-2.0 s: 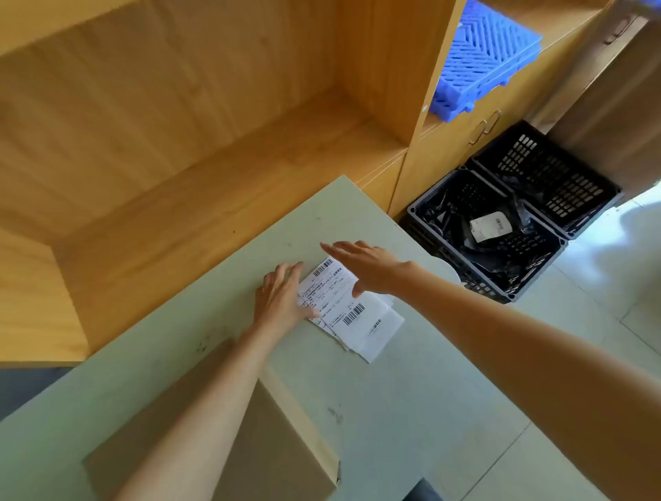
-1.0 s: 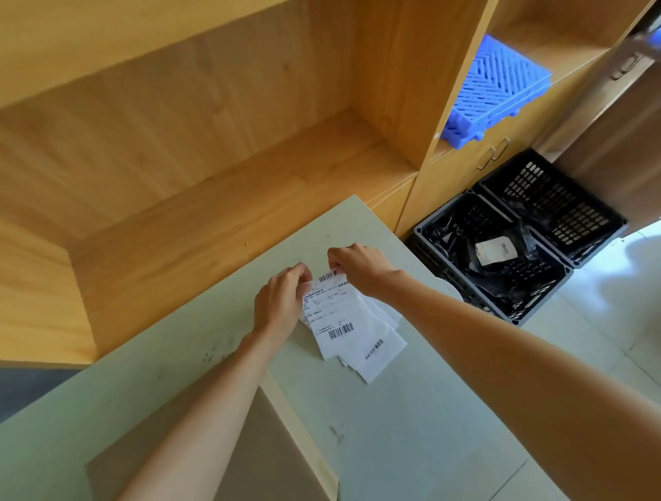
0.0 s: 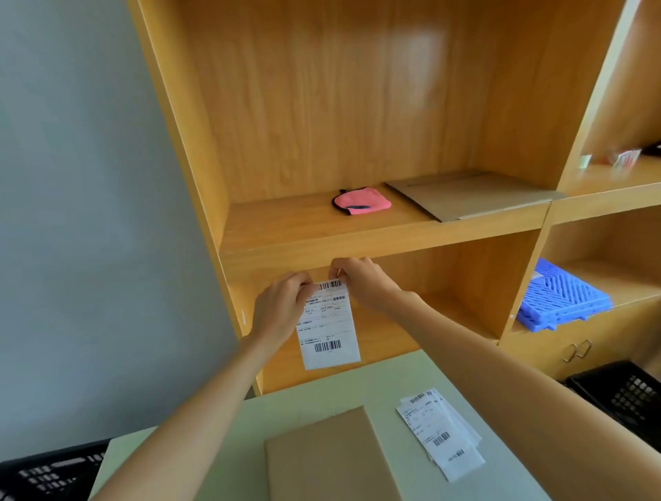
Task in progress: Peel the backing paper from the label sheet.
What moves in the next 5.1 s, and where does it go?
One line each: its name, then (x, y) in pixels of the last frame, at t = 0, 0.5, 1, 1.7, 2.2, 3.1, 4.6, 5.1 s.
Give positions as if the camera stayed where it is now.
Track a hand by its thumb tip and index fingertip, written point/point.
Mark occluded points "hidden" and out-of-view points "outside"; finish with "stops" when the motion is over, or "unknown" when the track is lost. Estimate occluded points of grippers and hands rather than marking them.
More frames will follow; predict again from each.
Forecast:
white printed shipping label: (326, 324) (256, 319) (221, 313) (240, 303) (249, 315) (236, 320) (260, 335) (272, 335)
left hand: (313, 282)/(310, 291) (263, 261)/(258, 273) (237, 250)/(236, 261) (263, 254)/(251, 250) (269, 263)/(256, 259) (258, 273)/(247, 265) (266, 274)/(262, 274) (268, 275)/(266, 273)
right hand: (350, 275)/(334, 281) (293, 258)/(283, 266) (270, 247)/(262, 260) (274, 247)/(271, 260) (270, 254)/(267, 267) (256, 264)/(261, 271) (275, 267)/(273, 280) (278, 267)/(277, 279)

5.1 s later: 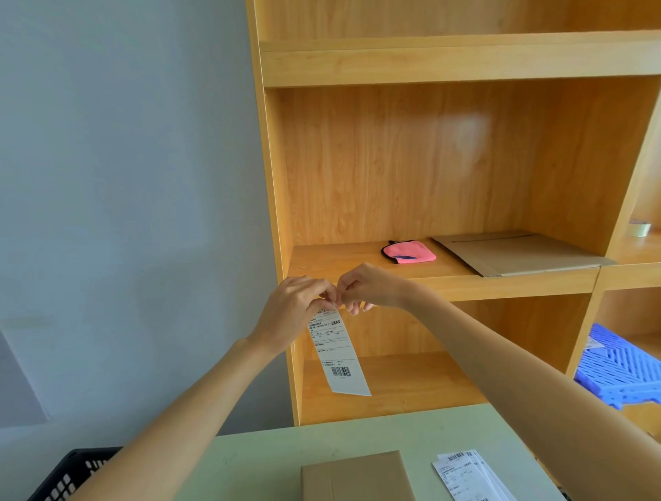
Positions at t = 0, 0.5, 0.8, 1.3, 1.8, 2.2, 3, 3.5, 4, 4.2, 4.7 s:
white printed shipping label: (335, 349) (347, 348) (351, 337) (339, 341) (343, 347) (345, 339) (347, 306) (334, 286) (318, 260) (310, 249) (301, 226)
translucent white backing paper: hidden hidden hidden hidden hidden (333, 302) hidden hidden (349, 311) (351, 308) (347, 327)
left hand: (333, 304)/(331, 302) (336, 301)/(333, 301) (342, 306)/(327, 287) (334, 304)/(328, 295) (332, 311)/(329, 302) (327, 304)/(321, 301) (325, 263)/(331, 251) (325, 243)/(325, 226) (308, 220)/(310, 202) (298, 211)/(306, 190) (289, 187)/(302, 165)
right hand: (341, 298)/(340, 307) (347, 297)/(346, 304) (346, 288)/(344, 298) (335, 295)/(334, 304) (334, 300)/(331, 308) (343, 292)/(344, 304) (339, 280)/(334, 279) (368, 290)/(357, 300) (380, 304)/(382, 302) (386, 313)/(386, 311) (379, 313)/(381, 311)

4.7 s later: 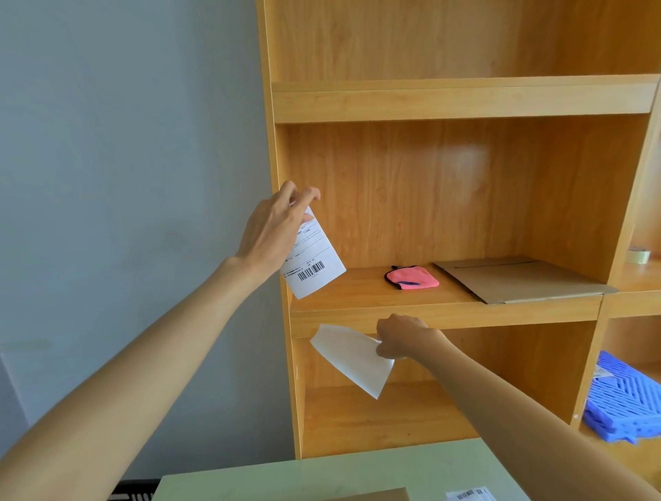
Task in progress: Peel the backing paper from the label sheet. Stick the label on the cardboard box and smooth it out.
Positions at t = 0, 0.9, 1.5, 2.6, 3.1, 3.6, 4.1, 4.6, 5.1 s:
white printed shipping label: (309, 255) (364, 339) (440, 446) outside outside (403, 487) outside outside outside
translucent white backing paper: (353, 356) (421, 362) (497, 443) outside stops
left hand: (297, 218)/(311, 197) (387, 287)/(400, 287) (457, 392)/(478, 394) (493, 489)/(505, 487) (464, 468)/(490, 454) (409, 445)/(405, 438) (347, 471)/(333, 482) outside outside
right hand: (385, 341)/(386, 339) (443, 352)/(438, 337) (521, 424)/(509, 414) outside (474, 480)/(473, 486) (402, 468)/(411, 473) (361, 473)/(372, 484) outside outside

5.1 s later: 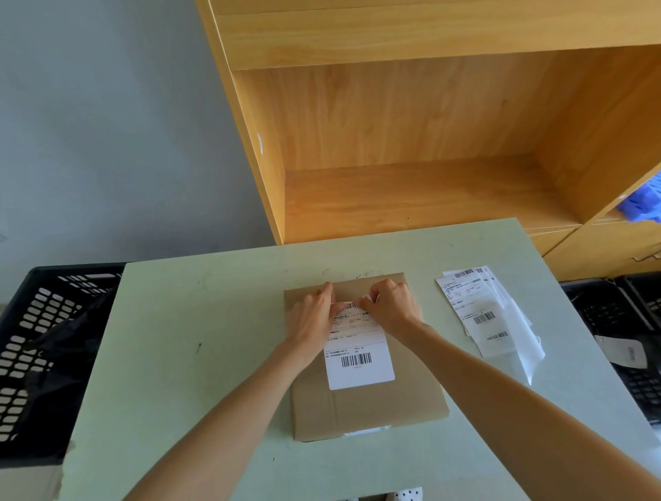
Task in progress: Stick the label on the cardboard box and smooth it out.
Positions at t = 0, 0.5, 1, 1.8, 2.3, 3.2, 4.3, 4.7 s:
left hand: (346, 301)/(329, 301) (346, 302)/(329, 301) (345, 300)/(327, 297) (339, 299)/(315, 296) (335, 301)/(313, 296) (336, 302)/(316, 298) (335, 301)/(317, 299) (336, 300)/(318, 303)
right hand: (358, 299)/(372, 308) (357, 299)/(378, 308) (353, 296)/(378, 299) (368, 290)/(383, 312) (372, 290)/(383, 311) (370, 306)/(375, 308) (377, 294)/(369, 280) (366, 298)/(380, 269)

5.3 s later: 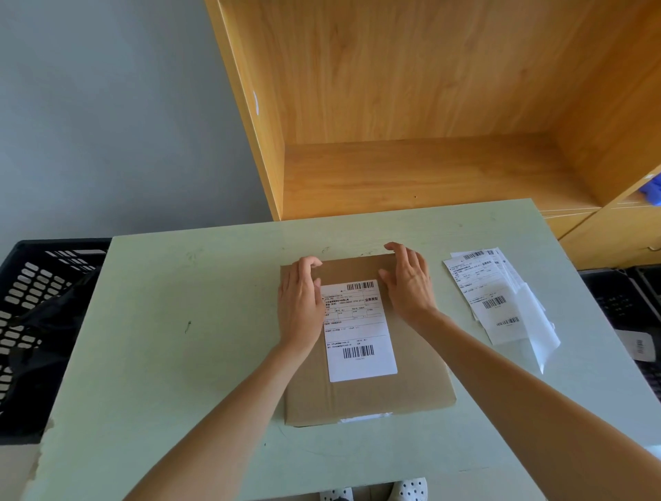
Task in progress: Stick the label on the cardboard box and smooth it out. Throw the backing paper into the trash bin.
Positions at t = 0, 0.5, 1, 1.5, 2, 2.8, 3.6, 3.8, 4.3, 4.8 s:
translucent white backing paper: (533, 326) (533, 326) (533, 326) (533, 326) (533, 326) (533, 326) (533, 326) (540, 324) (570, 305) outside
left hand: (313, 284)/(318, 268) (345, 303)/(323, 271) (352, 327)/(329, 289) (357, 348)/(336, 308) (354, 365)/(331, 323) (378, 283)/(367, 302) (523, 286)/(552, 257) (509, 309)/(546, 287) (556, 289)/(557, 289) outside
right hand: (383, 268)/(389, 244) (359, 293)/(381, 256) (362, 317)/(386, 278) (371, 345)/(392, 300) (362, 366)/(385, 315) (430, 285)/(448, 306) (555, 324)/(582, 291) (529, 342)/(563, 325) (600, 316)/(591, 307) outside

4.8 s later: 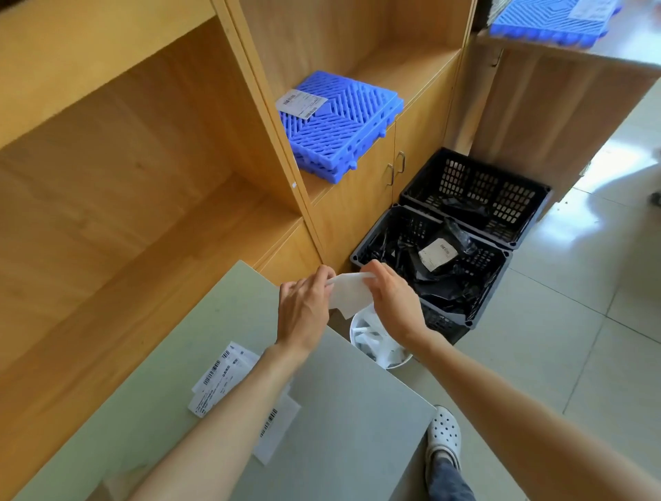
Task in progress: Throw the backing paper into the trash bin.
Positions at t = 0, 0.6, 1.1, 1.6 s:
translucent white backing paper: (349, 292) (409, 294) (403, 291) (388, 315)
left hand: (331, 285)/(332, 281) (394, 291)/(394, 288) (392, 286)/(392, 287) (380, 318)/(379, 314)
right hand: (370, 282)/(368, 276) (425, 280)/(420, 281) (415, 268)/(410, 273) (408, 315)/(398, 308)

